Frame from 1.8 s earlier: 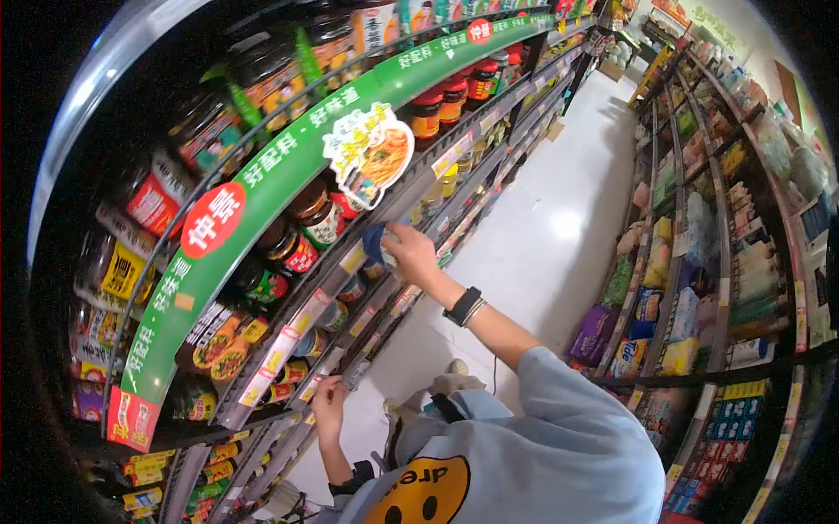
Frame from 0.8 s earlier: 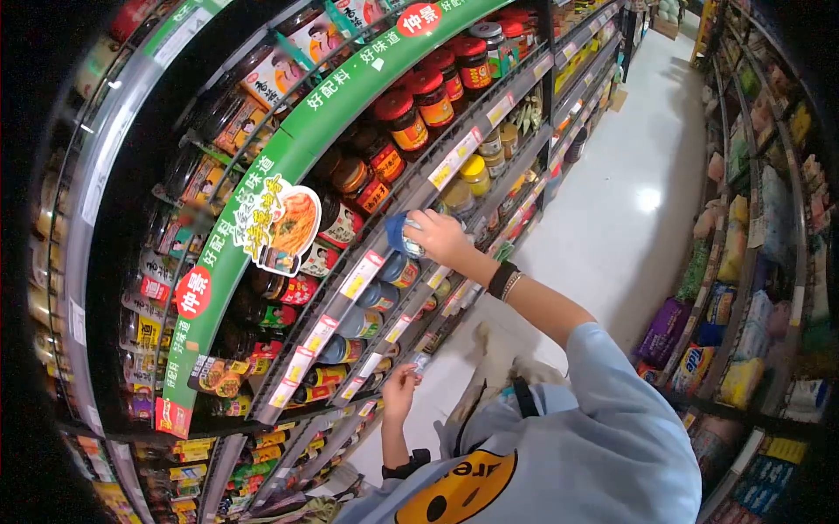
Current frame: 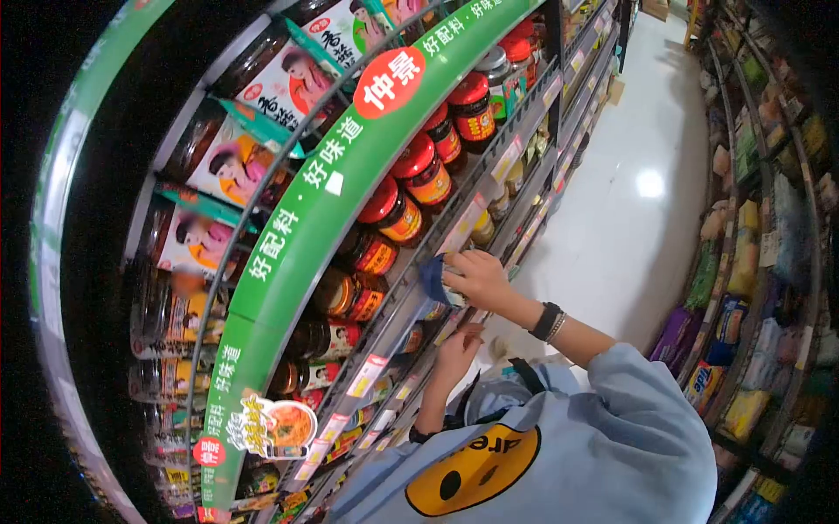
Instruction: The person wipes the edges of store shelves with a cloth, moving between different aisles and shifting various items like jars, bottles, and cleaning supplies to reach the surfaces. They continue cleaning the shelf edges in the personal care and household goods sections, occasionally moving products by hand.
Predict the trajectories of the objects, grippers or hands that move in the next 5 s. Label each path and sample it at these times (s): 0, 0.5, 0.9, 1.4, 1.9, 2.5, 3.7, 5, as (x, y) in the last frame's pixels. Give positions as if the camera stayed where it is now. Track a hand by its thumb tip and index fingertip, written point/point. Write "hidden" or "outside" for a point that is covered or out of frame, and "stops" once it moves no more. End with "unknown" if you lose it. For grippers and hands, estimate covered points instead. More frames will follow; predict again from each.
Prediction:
blue and pale green cloth: (439, 280) (487, 212) (524, 153) (554, 105) (564, 95) (630, 181) (676, 191) (593, 58)
left hand: (476, 340)/(479, 328) (457, 311)/(456, 308) (488, 267)/(486, 262) (535, 233)/(529, 228) (546, 253)/(540, 247) (548, 243)/(544, 236) (646, 174)/(640, 172) (603, 109)/(597, 111)
right hand: (455, 284)/(445, 277) (499, 214)/(493, 208) (533, 156)/(529, 147) (560, 109)/(558, 99) (562, 98)/(568, 81) (628, 173)/(629, 176) (675, 179)/(674, 182) (596, 60)/(587, 48)

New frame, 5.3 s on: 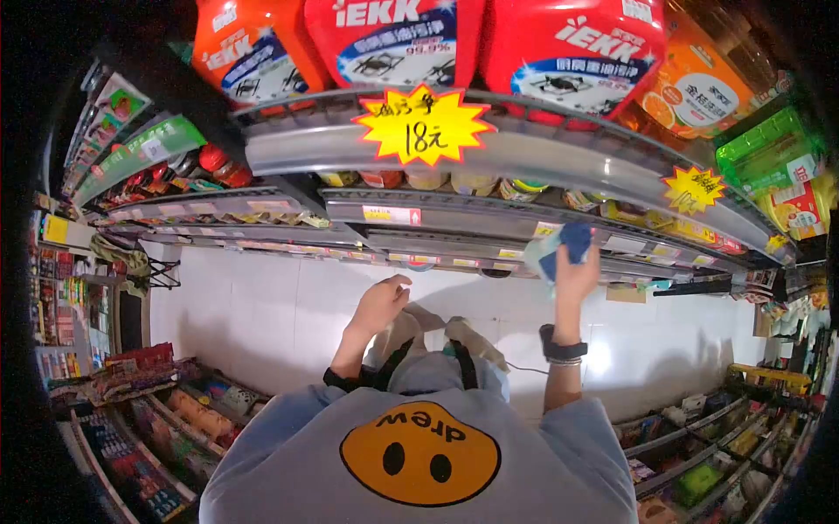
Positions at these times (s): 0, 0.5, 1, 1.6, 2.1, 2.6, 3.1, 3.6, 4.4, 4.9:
blue and pale green cloth: (558, 246) (483, 233) (356, 217) (583, 255) (517, 237) (475, 237) (551, 258) (434, 272) (381, 198) (403, 279)
left hand: (406, 293)/(407, 284) (379, 310)/(381, 299) (334, 289)/(339, 280) (318, 283)/(323, 274) (344, 290)/(349, 281) (349, 301)/(352, 293) (323, 343)/(322, 342) (335, 325)/(337, 325) (407, 247)/(406, 219) (427, 238)/(425, 217)
right hand: (558, 247)/(583, 237) (475, 243)/(499, 221) (354, 243)/(371, 217) (589, 246)/(609, 243) (492, 248)/(524, 237) (472, 252)/(492, 233) (551, 255)/(576, 249) (440, 276)/(458, 258) (383, 225)/(401, 201) (400, 222)/(422, 198)

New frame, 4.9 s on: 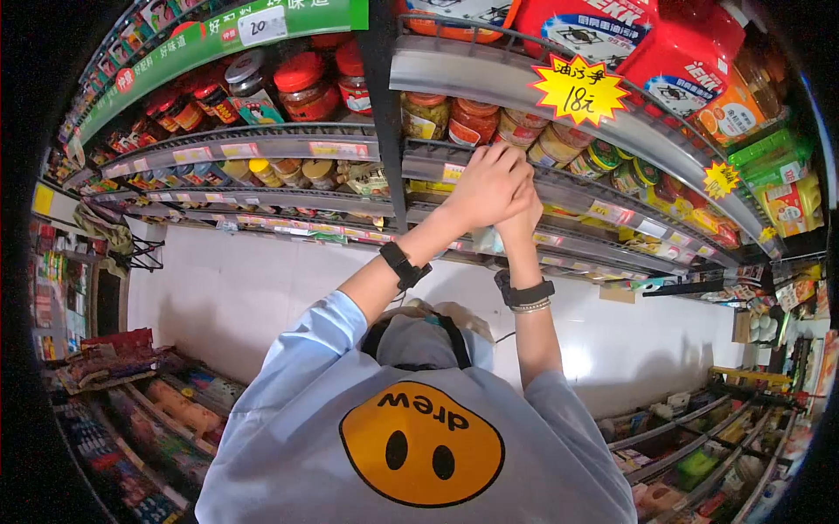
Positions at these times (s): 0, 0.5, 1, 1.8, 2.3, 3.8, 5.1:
blue and pale green cloth: (489, 237) (491, 155) (490, 155) (495, 160) (501, 193) (567, 209) (606, 227)
left hand: (529, 194)/(526, 176) (520, 200)/(520, 184) (511, 196)/(515, 182) (499, 194)/(500, 166) (457, 179)/(460, 144) (451, 176)/(462, 147) (450, 175)/(463, 146)
right hand: (486, 183)/(507, 164) (479, 192)/(498, 173) (474, 186)/(491, 170) (480, 191)/(498, 171) (503, 194)/(523, 171) (573, 208)/(594, 194) (620, 216)/(644, 211)

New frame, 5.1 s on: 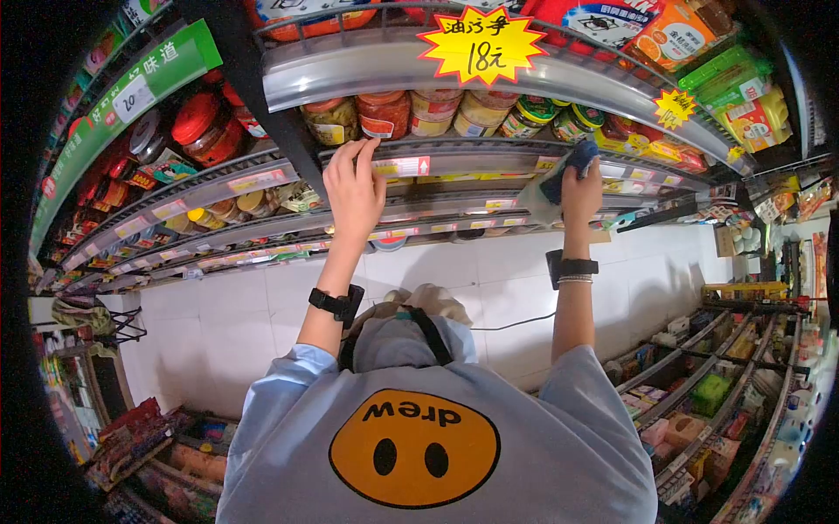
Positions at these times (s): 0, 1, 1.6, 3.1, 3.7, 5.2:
blue and pale green cloth: (558, 181) (523, 184) (455, 182) (547, 155) (538, 113) (594, 173)
left hand: (373, 173)/(376, 141) (371, 174)/(373, 141) (370, 175)/(367, 142) (418, 217)/(419, 201) (536, 155)/(528, 110) (545, 162)/(551, 120)
right hand: (570, 166)/(596, 155) (528, 177)/(552, 154) (453, 183)/(468, 150) (554, 162)/(564, 136) (540, 124)/(544, 95) (590, 195)/(603, 172)

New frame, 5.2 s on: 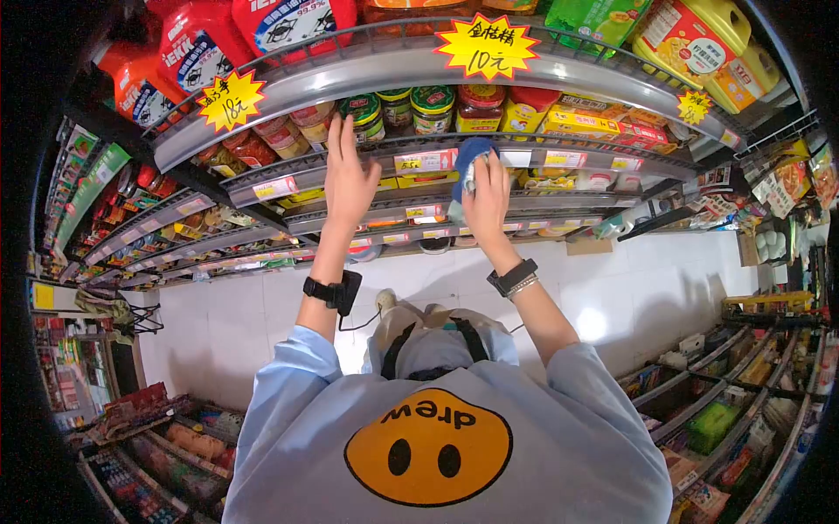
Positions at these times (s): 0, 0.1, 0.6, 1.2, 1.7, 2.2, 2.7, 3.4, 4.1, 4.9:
blue and pale green cloth: (468, 162) (475, 155) (504, 153) (409, 154) (455, 149) (502, 149) (499, 155) (481, 150) (445, 151) (405, 154)
left hand: (370, 162)/(352, 121) (371, 169)/(349, 130) (362, 181)/(351, 142) (357, 177)/(349, 145) stops
right hand: (470, 188)/(477, 159) (474, 182)/(479, 152) (495, 177)/(509, 147) (417, 178)/(409, 146) (466, 176)/(461, 144) (504, 176)/(506, 141) (493, 170)/(514, 137) (475, 176)/(490, 140) (445, 179)/(451, 140) (419, 177)/(412, 145)

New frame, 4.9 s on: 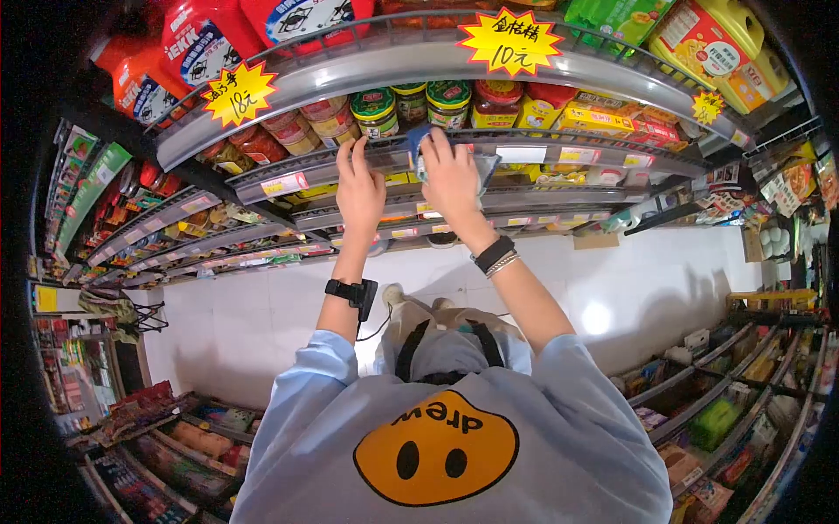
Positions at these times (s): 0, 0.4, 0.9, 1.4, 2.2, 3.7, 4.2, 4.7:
blue and pale green cloth: (421, 149) (449, 146) (419, 172) (493, 164) (645, 181) (655, 187) (645, 188) (668, 174)
left hand: (370, 173)/(363, 141) (371, 173)/(363, 140) (363, 171)/(364, 139) (360, 168)/(361, 139) (366, 154)/(354, 136) (373, 152)/(354, 136) stops
right hand: (435, 173)/(428, 140) (447, 180)/(456, 142) (420, 199)/(423, 173) (489, 188)/(497, 164) (631, 184)/(652, 178) (679, 170)/(687, 174) (655, 176)/(669, 172) (666, 168)/(679, 158)

